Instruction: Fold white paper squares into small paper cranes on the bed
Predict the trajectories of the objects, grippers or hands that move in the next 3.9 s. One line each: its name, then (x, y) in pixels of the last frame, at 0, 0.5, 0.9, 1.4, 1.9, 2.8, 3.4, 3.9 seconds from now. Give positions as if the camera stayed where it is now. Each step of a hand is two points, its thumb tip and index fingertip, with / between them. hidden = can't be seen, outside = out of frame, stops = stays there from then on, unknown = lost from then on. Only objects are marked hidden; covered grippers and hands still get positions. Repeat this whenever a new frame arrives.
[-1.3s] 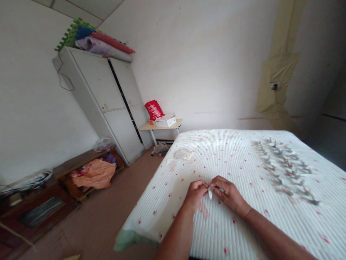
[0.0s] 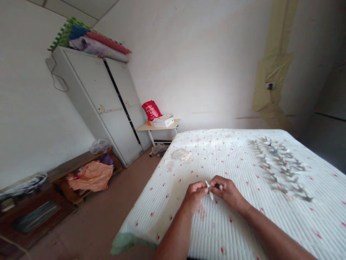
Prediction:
small white folded paper crane: (210, 190) (209, 190) (209, 189) (209, 189) (209, 189) (209, 188) (209, 188) (206, 183)

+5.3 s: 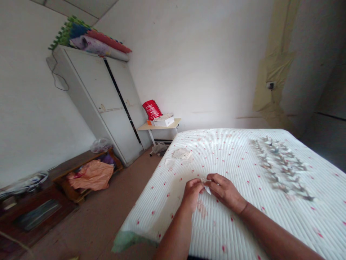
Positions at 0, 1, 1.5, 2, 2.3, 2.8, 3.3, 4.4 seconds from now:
small white folded paper crane: (206, 186) (207, 185) (209, 186) (210, 186) (211, 187) (212, 191) stops
left hand: (203, 184)/(202, 190) (207, 188)/(207, 192) (209, 191)/(208, 193) (207, 190)/(208, 193) (208, 190)/(210, 195) (208, 197)/(215, 198) (209, 199)/(212, 201) (208, 199)/(214, 198)
right hand: (210, 187)/(204, 185) (211, 187)/(210, 190) (211, 188)/(214, 189) (211, 188)/(214, 190) (213, 188)/(216, 192) (216, 190)/(216, 191) (217, 190)/(217, 191) (218, 192)/(217, 193)

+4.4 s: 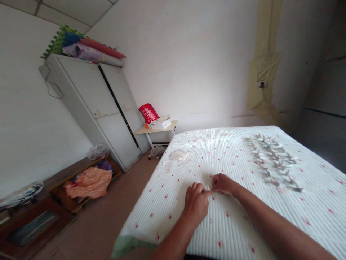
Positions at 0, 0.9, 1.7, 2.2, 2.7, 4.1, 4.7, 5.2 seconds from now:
left hand: (205, 198)/(211, 197) (204, 195)/(209, 191) (206, 188)/(209, 189) (205, 187)/(208, 190) (206, 188)/(208, 191) stops

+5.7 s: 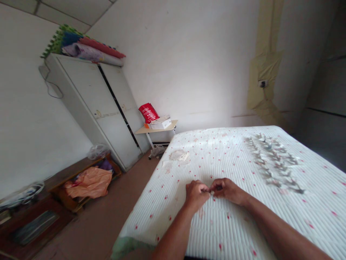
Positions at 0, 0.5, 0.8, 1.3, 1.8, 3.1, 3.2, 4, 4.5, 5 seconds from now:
right hand: (214, 195)/(213, 194) (213, 195)/(212, 194) (214, 196)/(212, 194) (214, 192)/(212, 194) (215, 193)/(212, 194) (217, 189)/(215, 192) (218, 188)/(216, 191) (218, 190)/(210, 188) (218, 187)/(210, 182) (218, 188)/(210, 186)

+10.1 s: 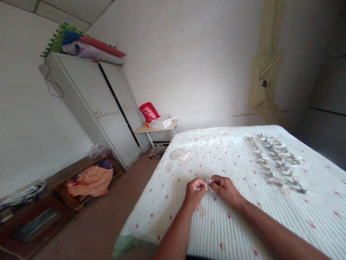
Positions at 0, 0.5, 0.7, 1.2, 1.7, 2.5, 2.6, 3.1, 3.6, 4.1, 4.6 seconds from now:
right hand: (210, 184)/(213, 189) (209, 184)/(210, 188) (209, 185)/(211, 189) (211, 186)/(211, 188) (210, 184)/(211, 186) (208, 184)/(210, 187) (208, 184)/(210, 187) (209, 182)/(210, 187) (215, 181)/(210, 180) (213, 183)/(209, 185) (213, 184)/(210, 187)

